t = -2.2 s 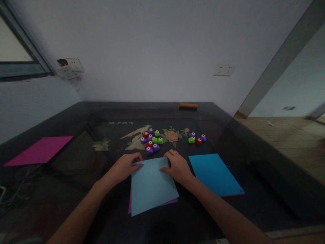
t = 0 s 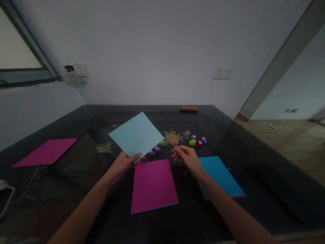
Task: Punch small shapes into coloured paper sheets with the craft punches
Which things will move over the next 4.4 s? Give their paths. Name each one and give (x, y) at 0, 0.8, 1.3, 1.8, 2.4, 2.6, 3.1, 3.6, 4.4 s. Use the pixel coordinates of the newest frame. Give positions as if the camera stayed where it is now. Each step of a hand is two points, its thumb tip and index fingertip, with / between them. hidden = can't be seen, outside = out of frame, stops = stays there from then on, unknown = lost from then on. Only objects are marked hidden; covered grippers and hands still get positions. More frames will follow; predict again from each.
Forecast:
light blue paper sheet: (137, 136) (135, 136) (137, 135) (140, 138) (158, 139) (158, 141) (158, 145) stops
green craft punch: (164, 143) (164, 143) (161, 142) (168, 146) (192, 152) (190, 154) (188, 156) (187, 156) (189, 154)
left hand: (143, 154)/(141, 155) (141, 152)/(142, 153) (142, 152)/(142, 153) (144, 154)/(144, 156) (163, 156)/(162, 163) (164, 159)/(161, 169) (164, 162)/(161, 172) stops
right hand: (175, 147)/(172, 152) (166, 146)/(162, 140) (163, 145)/(159, 141) (167, 147)/(165, 143) (188, 154)/(185, 147) (192, 154)/(185, 150) (185, 161)/(183, 157) (186, 162)/(183, 154) (187, 158)/(186, 154)

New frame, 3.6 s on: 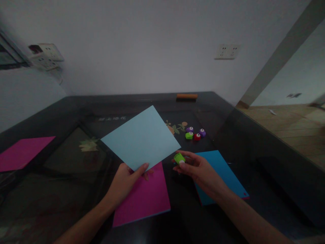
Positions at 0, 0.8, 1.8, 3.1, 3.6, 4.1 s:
light blue paper sheet: (143, 141) (144, 142) (145, 143) (147, 150) stops
left hand: (148, 164)/(145, 177) (149, 165)/(146, 177) (149, 166)/(147, 178) (152, 171)/(152, 180) (153, 172)/(151, 183) (152, 170)/(151, 183)
right hand: (179, 165)/(176, 152) (180, 160)/(179, 153) (181, 161)/(183, 154) stops

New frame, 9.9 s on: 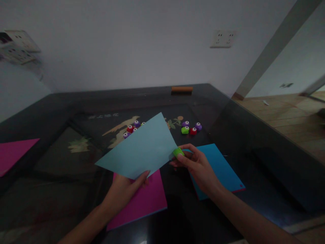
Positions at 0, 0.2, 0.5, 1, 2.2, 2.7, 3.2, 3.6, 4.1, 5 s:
light blue paper sheet: (142, 150) (139, 150) (140, 150) (141, 151) (136, 150) (135, 146) (132, 144) stops
green craft punch: (178, 152) (177, 152) (177, 152) (178, 151) (178, 151) (178, 151) (182, 150) (183, 153) (182, 156) (181, 162)
right hand: (176, 155)/(178, 151) (177, 154)/(178, 151) (176, 154)/(176, 150) (176, 154)/(173, 148) (177, 153)/(172, 148) (177, 152)/(172, 146) (186, 143)/(174, 148) (184, 144)/(176, 155) (180, 150)/(177, 159) (176, 162)/(176, 159)

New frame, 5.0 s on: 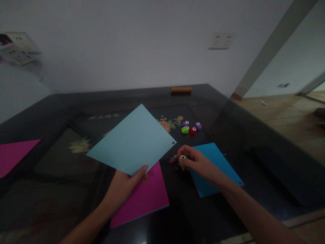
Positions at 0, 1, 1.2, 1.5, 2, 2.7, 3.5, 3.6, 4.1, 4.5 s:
light blue paper sheet: (134, 142) (134, 142) (133, 142) (136, 142) (143, 140) (146, 144) (147, 144) (148, 144) (151, 146) (159, 153)
green craft punch: (183, 161) (183, 164) (183, 161) (184, 156) (186, 145) (204, 132) (200, 131) stops
left hand: (147, 166)/(145, 178) (146, 166)/(145, 178) (146, 166)/(145, 178) (147, 166)/(146, 177) (144, 165)/(138, 181) (146, 169)/(141, 185) (147, 168)/(141, 186) (147, 168)/(141, 186) (149, 170)/(142, 188) (156, 180)/(154, 195)
right hand: (178, 161)/(178, 158) (182, 170)/(168, 157) (181, 166)/(171, 158) (181, 161)/(174, 154) (185, 150)/(182, 141) (203, 135)/(202, 131) (200, 134)/(198, 127) (199, 133)/(197, 127) (194, 129)/(188, 130) (181, 145)/(180, 143)

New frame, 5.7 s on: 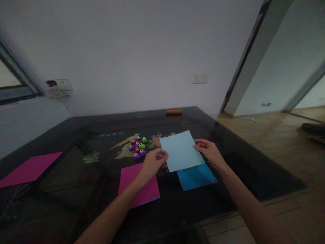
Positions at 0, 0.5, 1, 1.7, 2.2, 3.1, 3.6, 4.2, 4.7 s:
light blue paper sheet: (181, 150) (195, 168) stops
left hand: (168, 157)/(168, 157) (182, 174)/(179, 170) (181, 174)/(180, 170) (187, 187)/(186, 175) (184, 190)/(187, 179) (128, 161)/(130, 162) (132, 177)/(133, 163) (133, 176)/(134, 165) (132, 175)/(136, 164)
right hand: (193, 146)/(193, 142) (206, 161)/(204, 155) (206, 163)/(203, 158) (207, 158)/(205, 156) (206, 157)/(205, 156) (177, 144)/(174, 148) (150, 169)/(150, 158) (150, 169)/(149, 161) (150, 168)/(151, 165)

